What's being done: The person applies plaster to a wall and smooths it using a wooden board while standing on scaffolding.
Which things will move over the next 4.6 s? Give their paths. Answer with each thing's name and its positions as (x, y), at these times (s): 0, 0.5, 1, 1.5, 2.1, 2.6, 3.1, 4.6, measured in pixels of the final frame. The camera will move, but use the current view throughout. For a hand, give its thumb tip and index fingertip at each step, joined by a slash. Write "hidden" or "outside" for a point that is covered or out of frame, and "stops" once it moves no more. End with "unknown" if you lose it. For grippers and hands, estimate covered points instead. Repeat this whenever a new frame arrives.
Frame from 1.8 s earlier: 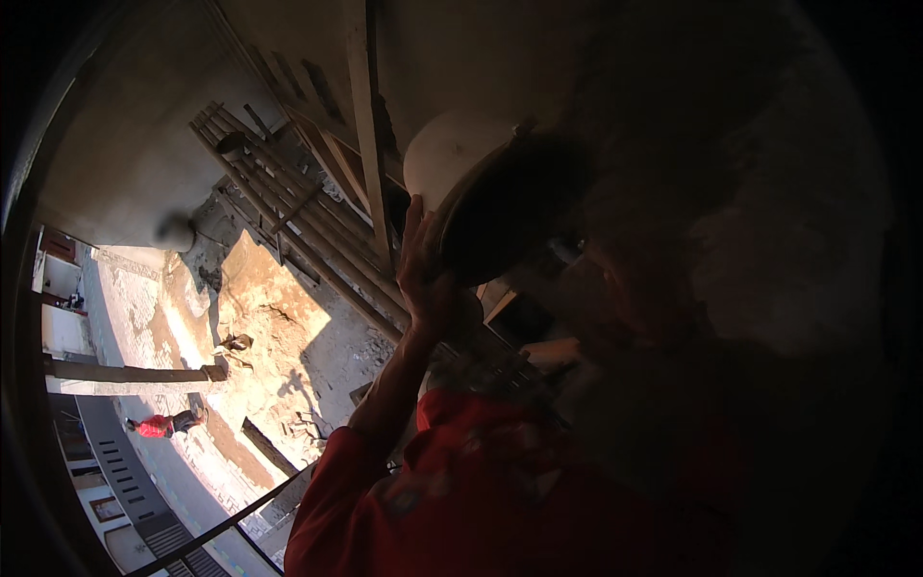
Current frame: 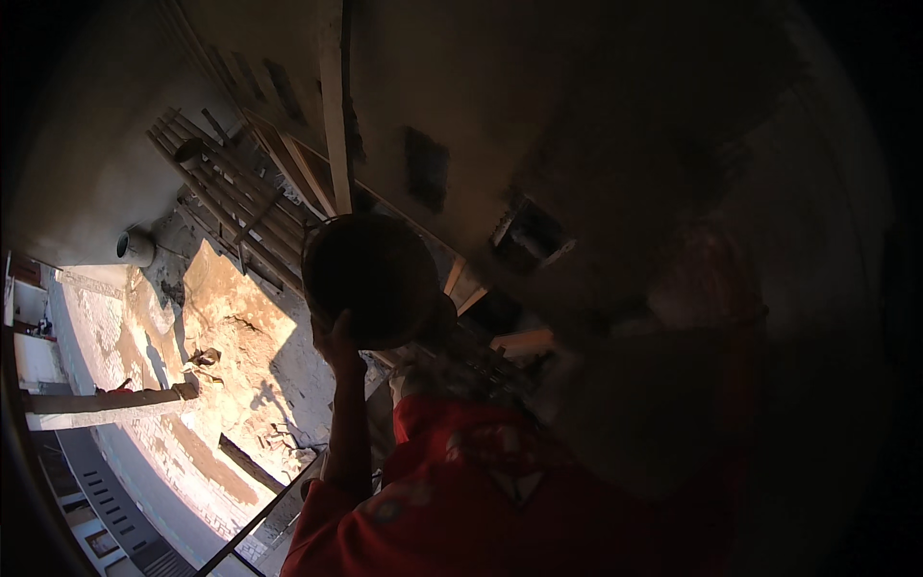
dark plaster bucket: (369, 281) (347, 323) (342, 456) (350, 437) (313, 412) (311, 392) (402, 321) (513, 443)
wooden-handled trowel: hidden hidden hidden (569, 327) (470, 341) (445, 315) stops
left hand: (348, 313)/(324, 296) (340, 349)/(336, 344) (355, 480)/(352, 487) (355, 458)/(348, 465) (314, 440)/(306, 441) (306, 422)/(301, 424) (380, 352)/(375, 343) (524, 53)/(497, 6)
right hand: (702, 244)/(694, 234) (515, 356)/(506, 343) (573, 383)/(574, 379) (531, 339)/(531, 325) (455, 333)/(462, 338) (476, 352)/(481, 355) (459, 346)/(455, 346) (516, 479)/(509, 481)

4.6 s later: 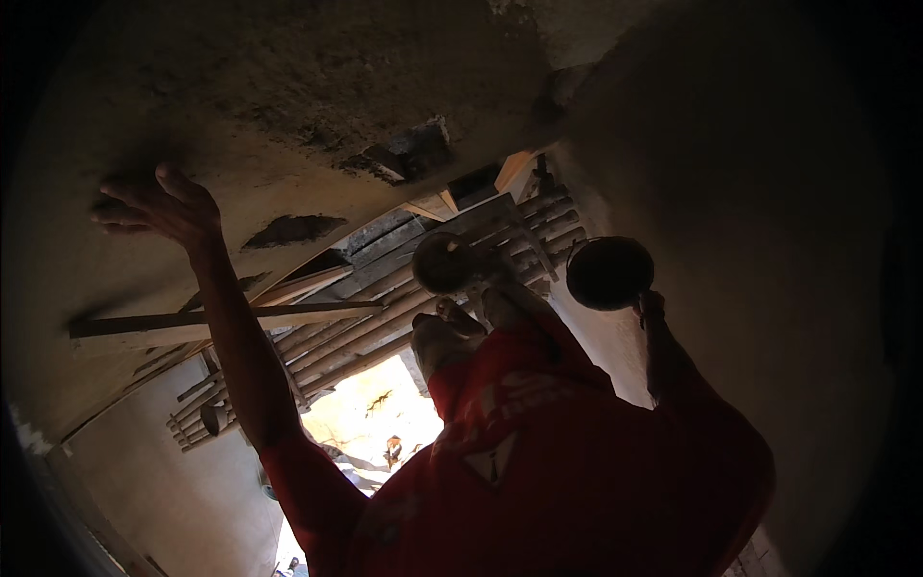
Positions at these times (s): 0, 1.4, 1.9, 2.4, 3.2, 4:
dark plaster bucket: (609, 273) (553, 238) (557, 230) (561, 222) stops
long wooden screed board: (209, 325) (209, 325) (209, 325) (209, 325) (209, 325) (161, 324)
right hand: (641, 288)/(638, 296) (559, 273)/(562, 272) (570, 262)/(570, 260) (554, 268)/(555, 273) (558, 278)/(559, 277) (478, 266)/(480, 266)

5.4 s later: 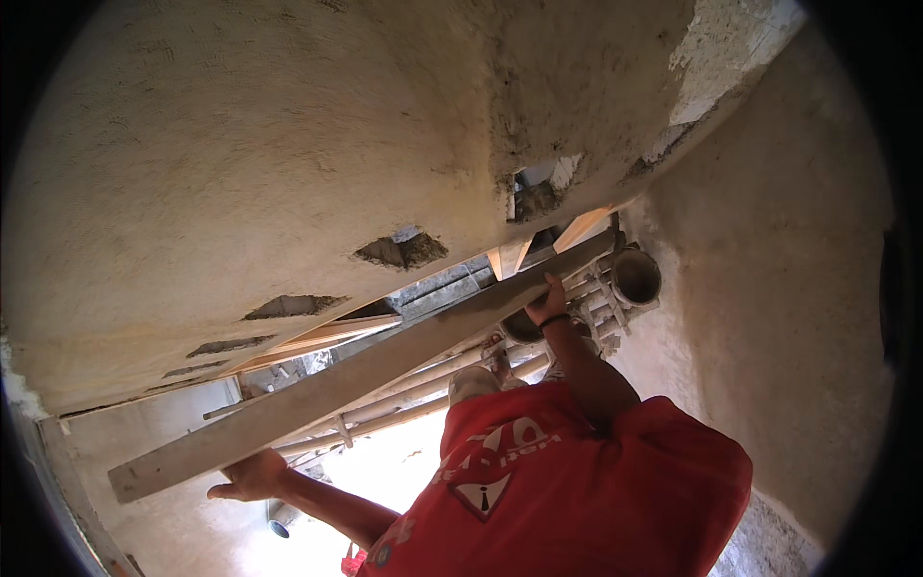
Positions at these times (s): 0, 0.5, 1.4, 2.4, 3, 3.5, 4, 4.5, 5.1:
long wooden screed board: (368, 372) (426, 270) (437, 248) (435, 192) (447, 110) (430, 114) (382, 20) outside (371, 42)
left hand: (206, 471)/(200, 441) (250, 341)/(257, 332) (228, 323)/(234, 314) (206, 316)/(214, 305) (176, 294)/(186, 277) (167, 308)/(176, 294) (106, 305)/(116, 287) (36, 286)/(49, 262) (103, 334)/(110, 318)
right hand: (546, 272)/(540, 269) (545, 218)/(540, 215) (566, 183)/(557, 177) (597, 129)/(579, 127) (725, 14)/(700, 10) (656, 20)/(629, 27) unknown

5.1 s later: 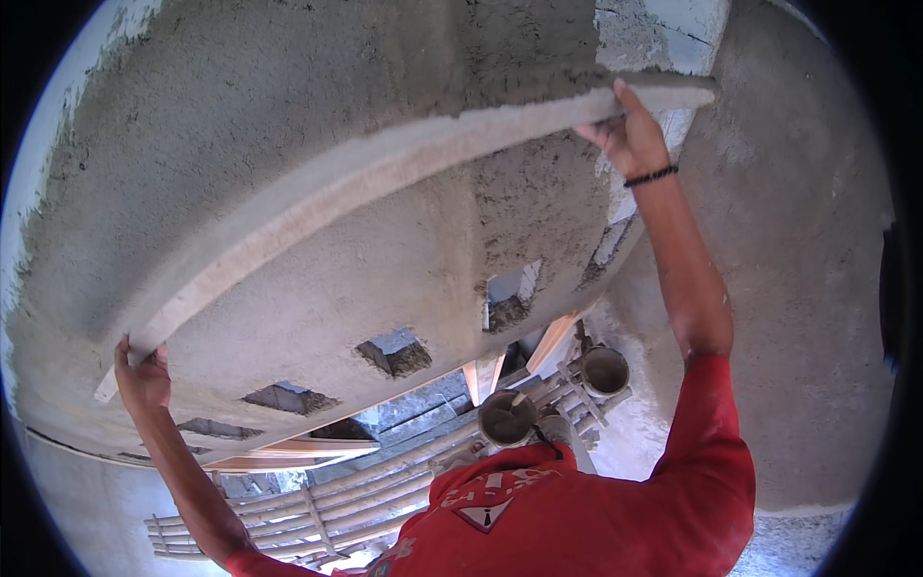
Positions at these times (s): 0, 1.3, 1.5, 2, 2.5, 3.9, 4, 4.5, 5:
long wooden screed board: (382, 166) (617, 303) (638, 276) (750, 236) (799, 236) (296, 482) (306, 485) (260, 528) (228, 553)
left hand: (124, 336)/(134, 328) (325, 293)/(306, 281) (521, 216)/(482, 200) (685, 266)/(664, 235) (704, 253)/(687, 216) (167, 499)/(118, 459) (195, 458)/(125, 432) (227, 463)/(192, 458) (254, 443)/(221, 441)
right hand: (616, 81)/(601, 88) (607, 358)/(593, 357) (619, 357)/(606, 355) (636, 413)/(630, 417) (631, 376)/(614, 381) (588, 367)/(592, 370) (590, 362)/(595, 365) (593, 353)/(597, 354) (582, 353)/(588, 358)

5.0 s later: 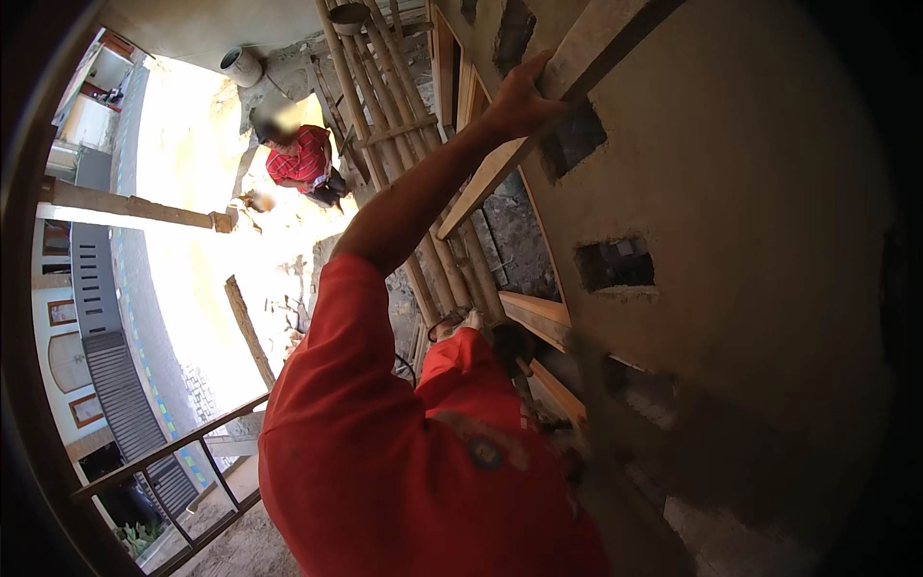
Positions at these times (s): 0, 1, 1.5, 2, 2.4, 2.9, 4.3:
long wooden screed board: (555, 94) (572, 41) (584, 52) (549, 62) stops
left hand: (574, 110)/(566, 60) (610, 85)/(607, 55) (623, 91)/(617, 54) (572, 104)/(528, 60) (440, 292)/(429, 285) (490, 282)/(487, 286) unknown
right hand: (564, 446)/(557, 452) (585, 421)/(578, 429) (587, 417)/(580, 424) (586, 414)/(579, 421) (585, 414)/(577, 422) (567, 439)/(561, 442) (480, 519)/(478, 514)

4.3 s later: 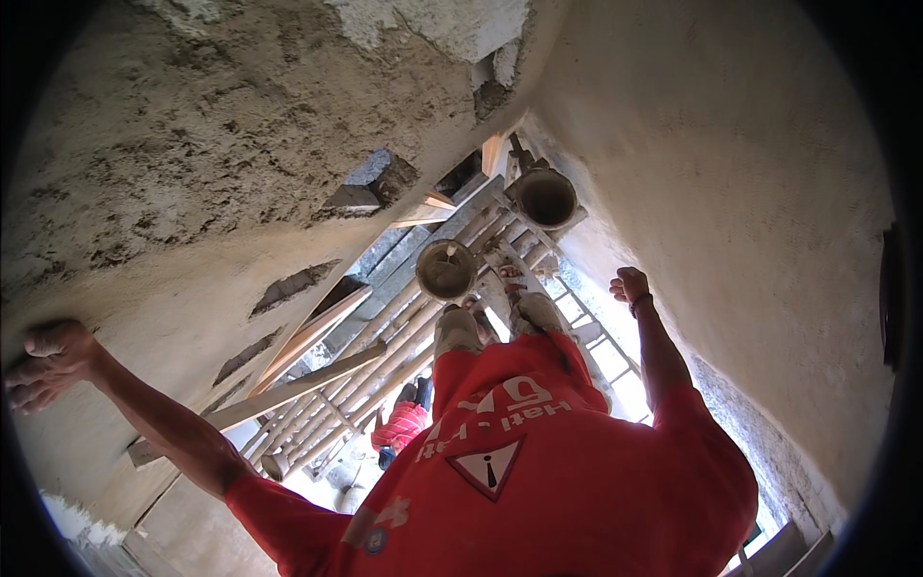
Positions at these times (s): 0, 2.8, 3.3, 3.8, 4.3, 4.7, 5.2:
wooden-handled trowel: (448, 254) (448, 254) (448, 254) (448, 255) (457, 243) (472, 259) (445, 265)
right hand: (618, 271)/(613, 271) (570, 259)/(567, 260) (534, 225)/(535, 222) (455, 247)/(452, 242) (476, 229)/(480, 222) (496, 249)/(502, 246) (467, 254)/(464, 244)

